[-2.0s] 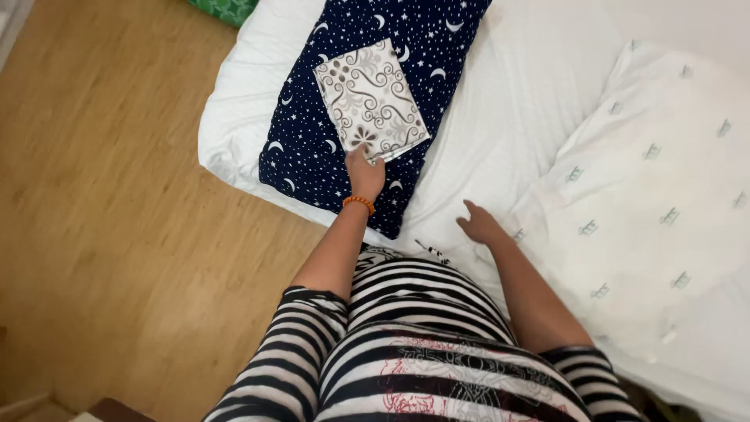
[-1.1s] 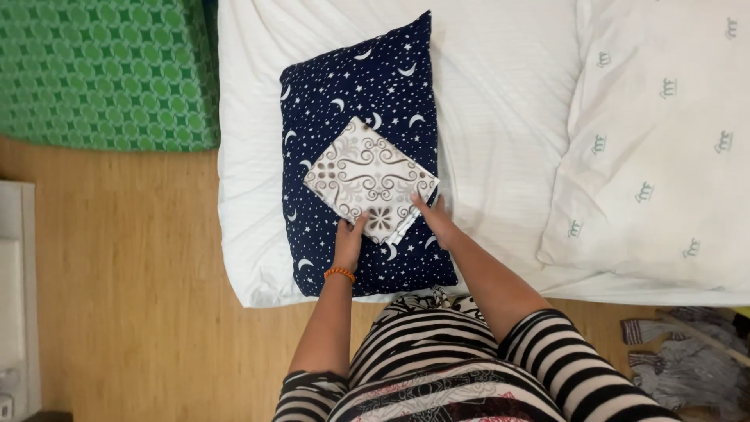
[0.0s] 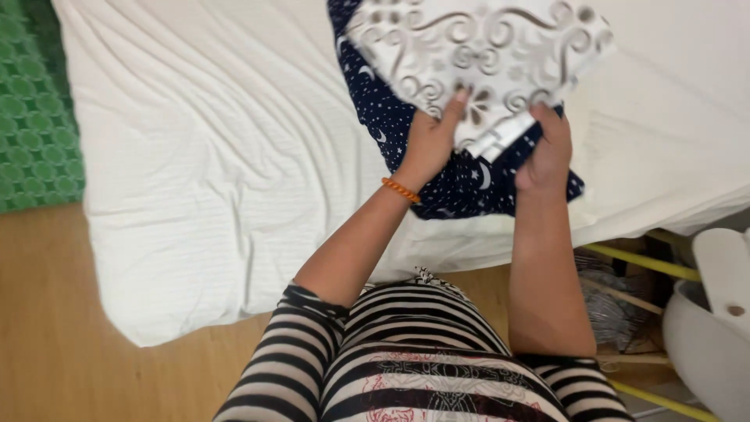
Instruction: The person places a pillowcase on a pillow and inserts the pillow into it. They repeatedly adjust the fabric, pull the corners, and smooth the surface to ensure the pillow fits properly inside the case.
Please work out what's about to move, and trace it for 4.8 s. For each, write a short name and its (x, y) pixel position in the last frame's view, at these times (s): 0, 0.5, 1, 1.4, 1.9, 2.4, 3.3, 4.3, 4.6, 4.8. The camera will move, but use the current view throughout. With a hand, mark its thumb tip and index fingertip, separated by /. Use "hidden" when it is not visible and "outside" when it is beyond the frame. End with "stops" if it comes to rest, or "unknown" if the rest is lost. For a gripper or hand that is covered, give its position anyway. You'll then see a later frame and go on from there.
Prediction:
navy moon-and-star pillow: (451, 100) (511, 128) (487, 157) (487, 157) (487, 157) (487, 157) (468, 123) (484, 47) (479, 50) (481, 43)
swirl-patterned pillowcase: (480, 56) (566, 126) (512, 55) stops
left hand: (460, 98)/(467, 94) (503, 185)/(506, 169) (340, 219)/(341, 209) (300, 259)/(304, 243) (283, 242)/(272, 229) (292, 255)/(291, 250) (401, 223)/(400, 197) (443, 173)/(459, 139) (441, 154)/(434, 111) (440, 143)/(431, 96)
right hand: (531, 108)/(526, 80) (509, 195)/(520, 164) (385, 225)/(373, 208) (378, 263)/(375, 249) (367, 256)/(369, 241) (375, 265)/(372, 263) (417, 225)/(416, 210) (472, 165)/(473, 135) (470, 163)/(487, 131) (471, 150)/(488, 129)

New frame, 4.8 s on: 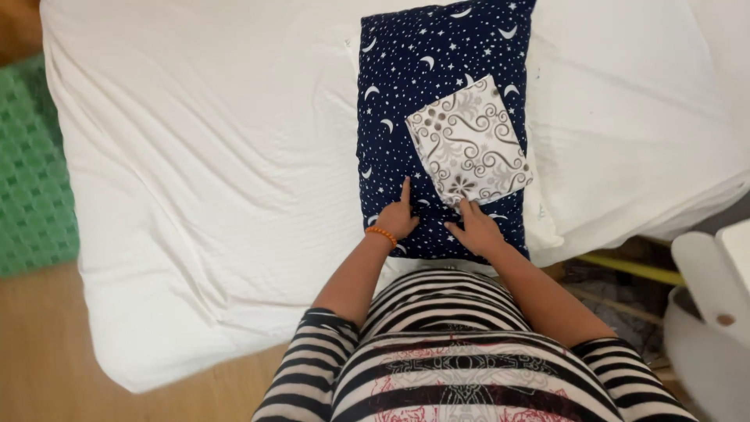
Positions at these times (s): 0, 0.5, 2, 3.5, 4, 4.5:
navy moon-and-star pillow: (443, 131) (452, 135) (490, 163) stops
swirl-patterned pillowcase: (469, 142) (472, 145) (477, 181) (271, 231) stops
white grid-checked pillowcase: hidden hidden (518, 195) (449, 209) (466, 200) (450, 157)
left hand: (417, 219)/(403, 175) (435, 200)/(416, 179) (464, 206)/(456, 193) (409, 239)/(403, 223) (397, 202)/(401, 192) (371, 143)/(330, 133)
right hand: (447, 226)/(462, 204) (472, 204)/(463, 176) (495, 202)/(486, 192) (433, 204)/(415, 208) (517, 149)/(480, 154) (534, 89)/(536, 71)

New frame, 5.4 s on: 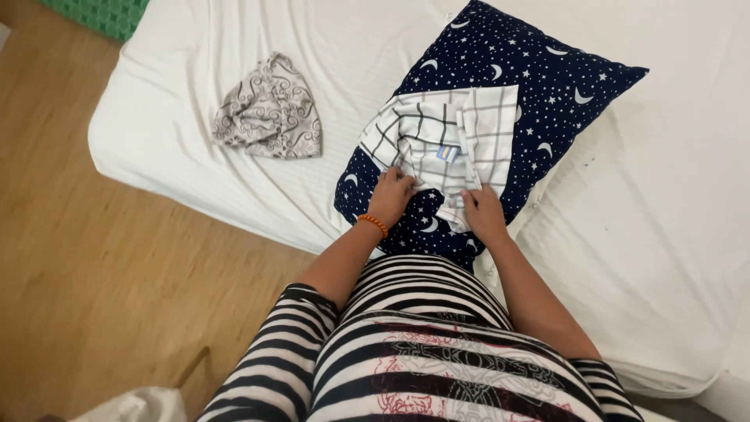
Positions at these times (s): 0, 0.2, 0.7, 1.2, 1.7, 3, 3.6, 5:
white grid-checked pillowcase: (443, 143) (441, 143) (450, 149) (453, 111) (458, 123) (445, 122) (441, 129) (435, 141)
left hand: (412, 193)/(413, 181) (404, 184)/(406, 178) (354, 106)/(355, 103) (344, 56)/(324, 39) (428, 147)/(421, 120) (444, 160)/(439, 152) (436, 166)/(439, 168) (395, 140)/(374, 138)
right hand: (462, 192)/(464, 197) (471, 201)/(467, 194) (514, 221)/(512, 203) (547, 186)/(578, 162) (491, 193)/(497, 173) (455, 199)/(447, 189) (437, 205)/(442, 192) (491, 171)/(473, 165)

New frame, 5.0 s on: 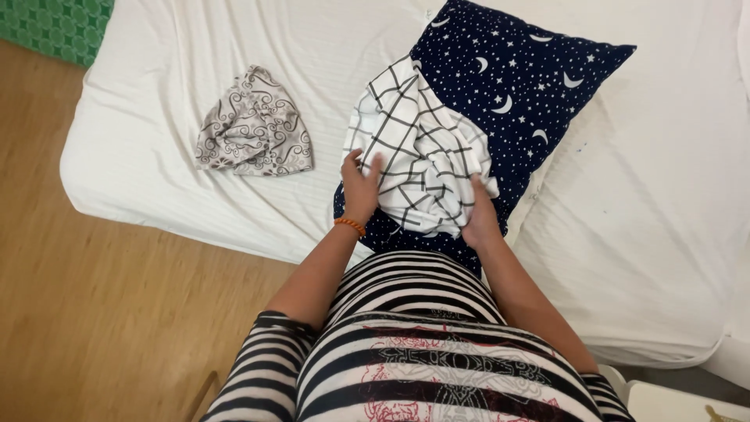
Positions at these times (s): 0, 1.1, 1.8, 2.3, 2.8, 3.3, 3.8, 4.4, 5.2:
white grid-checked pillowcase: (418, 152) (423, 156) (421, 163) (453, 156) (436, 157) (445, 142) (465, 160) (478, 160) (449, 155)
left hand: (378, 156)/(358, 153) (414, 128)/(422, 131) (356, 154)/(318, 149) (397, 113)/(407, 91) (459, 132)/(456, 127) (398, 91)/(412, 88) (398, 118)/(395, 102) (415, 120)/(412, 116) (434, 106)/(453, 114)
right hand: (477, 177)/(459, 171) (452, 163)/(481, 128) (482, 140)/(470, 128) (536, 131)/(532, 107) (468, 155)/(478, 123) (512, 128)/(515, 119) (562, 142)/(538, 117) (558, 139)/(533, 124) (465, 143)/(465, 132)

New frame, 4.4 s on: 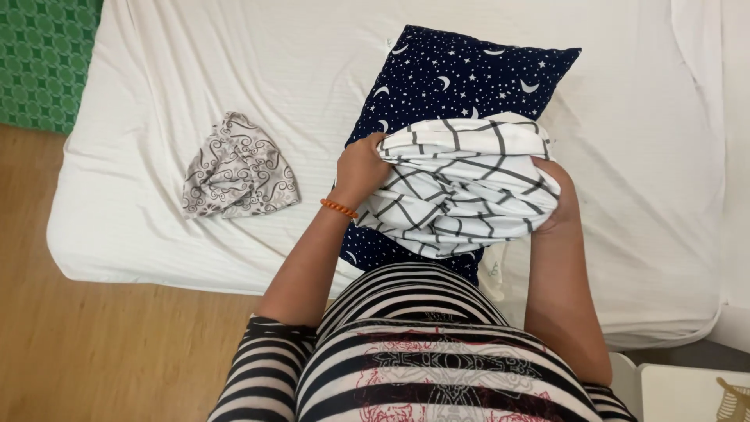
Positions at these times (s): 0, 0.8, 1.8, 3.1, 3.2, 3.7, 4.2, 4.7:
white grid-checked pillowcase: (459, 184) (431, 183) (428, 187) (419, 173) (421, 170) (426, 166) (417, 174) (441, 175)
left hand: (394, 154)/(391, 149) (410, 141)/(430, 145) (414, 173)/(426, 147) (451, 181)/(433, 187) (443, 180)/(439, 182) (416, 167)/(423, 161) (416, 190)/(407, 156) (390, 172)/(393, 162)
right hand: (530, 158)/(505, 146) (444, 170)/(443, 160) (464, 171)/(460, 154) (468, 168)/(461, 167) (469, 167)/(463, 170) (448, 187)/(458, 183) (455, 172)/(450, 183) (706, 138)/(678, 141)

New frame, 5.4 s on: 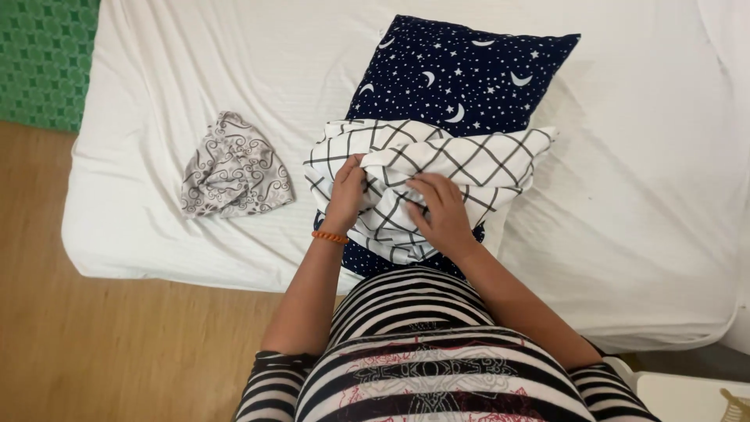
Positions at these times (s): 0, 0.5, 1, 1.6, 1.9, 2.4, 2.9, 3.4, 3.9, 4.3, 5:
white grid-checked pillowcase: (420, 178) (415, 162) (404, 164) (403, 163) (401, 161) (398, 165) (395, 161) (405, 164) (404, 162) (399, 159) (401, 157)
left hand: (362, 168)/(376, 158) (343, 101)/(353, 110) (380, 142)/(374, 134) (416, 168)/(410, 153) (408, 148)/(406, 141) (353, 102)/(353, 96) (429, 150)/(419, 135) (413, 165)/(393, 160) (407, 175)/(404, 161) (412, 172)/(409, 147) (430, 177)/(429, 156)
right hand: (408, 205)/(411, 183) (408, 231)/(399, 226) (425, 171)/(425, 159) (444, 202)/(437, 196) (454, 187)/(482, 160) (460, 174)/(473, 159) (448, 156)/(449, 161) (465, 163)/(460, 173) (476, 167)/(496, 145) (425, 168)/(426, 162) (458, 152)/(448, 158)

